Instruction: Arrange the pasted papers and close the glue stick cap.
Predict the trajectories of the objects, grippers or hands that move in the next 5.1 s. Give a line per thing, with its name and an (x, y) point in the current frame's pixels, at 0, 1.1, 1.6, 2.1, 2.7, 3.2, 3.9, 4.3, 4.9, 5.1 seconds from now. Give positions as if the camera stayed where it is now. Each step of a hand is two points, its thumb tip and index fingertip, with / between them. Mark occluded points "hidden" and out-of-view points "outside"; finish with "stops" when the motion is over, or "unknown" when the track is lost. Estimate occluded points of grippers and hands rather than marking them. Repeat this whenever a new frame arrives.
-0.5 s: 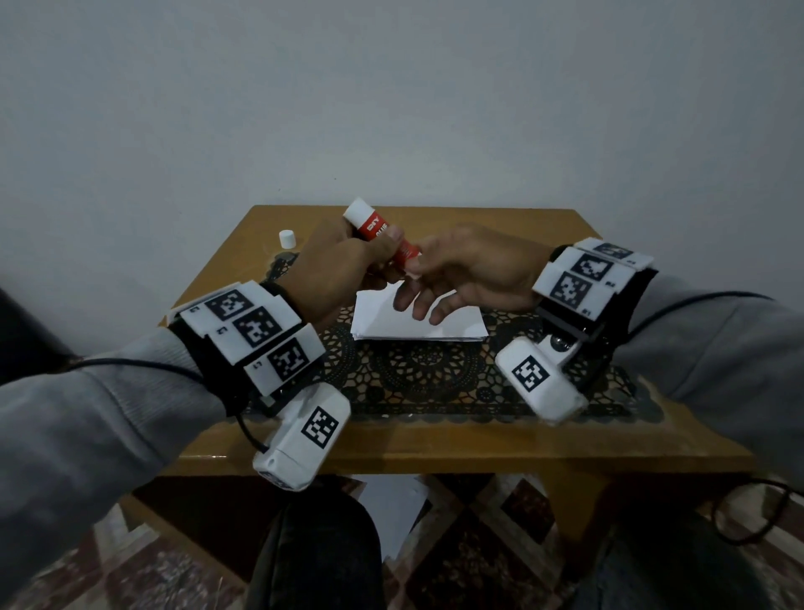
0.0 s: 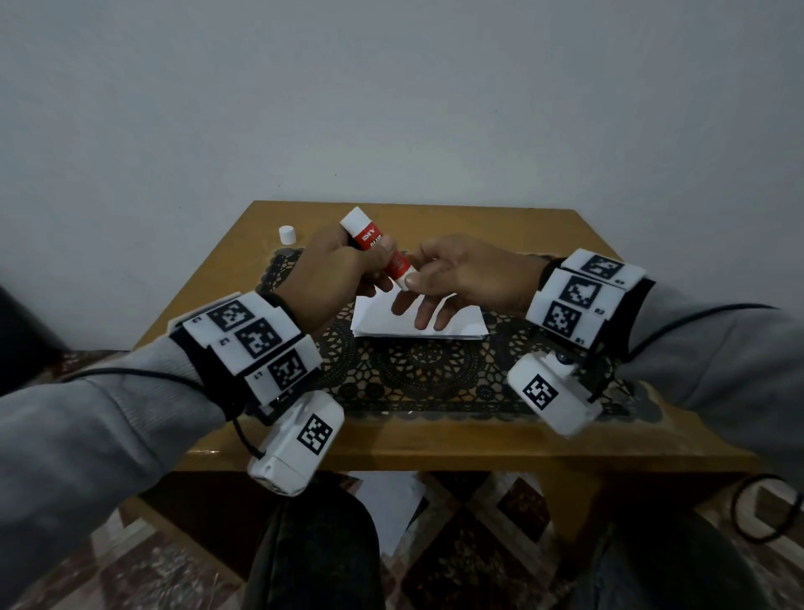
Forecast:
red and white glue stick: (379, 248) (382, 249) (387, 244) (412, 234) (402, 242) (407, 247) (405, 237) (409, 235) (402, 240) (403, 238)
small white glue stick cap: (286, 234) (286, 234) (286, 234) (289, 238) (290, 240) (351, 218) (366, 219) (371, 219) (356, 224) (362, 220)
left hand: (392, 240)/(397, 259) (394, 244)/(393, 265) (395, 240)/(399, 264) (322, 246)/(328, 226) (289, 243)/(294, 245) (342, 226)/(361, 217) (366, 209)/(372, 225) (371, 193)/(356, 233) (361, 185)/(346, 247) (365, 209)/(363, 233)
right hand: (401, 281)/(398, 285) (388, 291)/(391, 288) (378, 293)/(385, 286) (410, 258)/(408, 258) (403, 255)/(411, 265) (408, 255)/(406, 265) (407, 247)/(396, 246) (413, 244)/(401, 242) (400, 246)/(399, 240) (403, 245)/(398, 259)

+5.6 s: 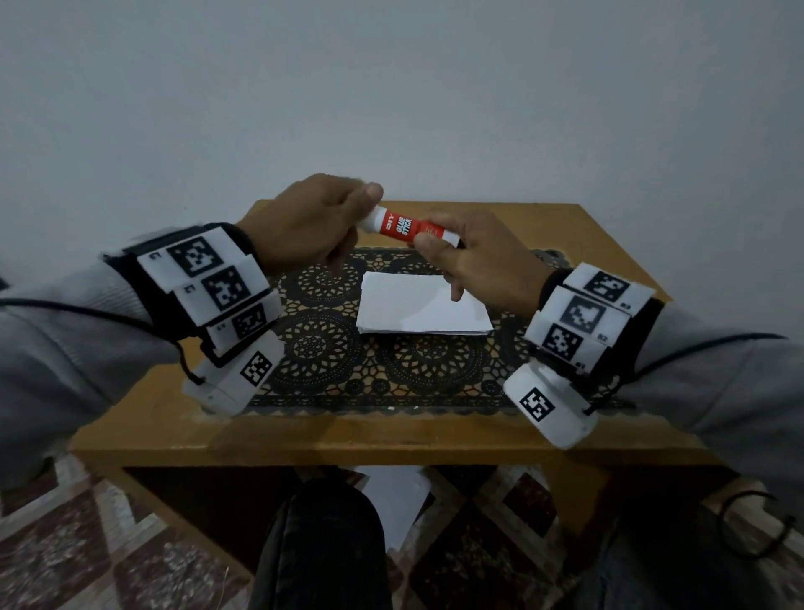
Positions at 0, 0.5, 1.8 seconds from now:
small white glue stick cap: (372, 218) (382, 216) (421, 216)
left hand: (381, 184)/(372, 227) (392, 208)/(389, 213) (362, 233)/(361, 212)
right hand: (412, 231)/(403, 237) (423, 234)/(412, 245) (417, 250)/(424, 233)

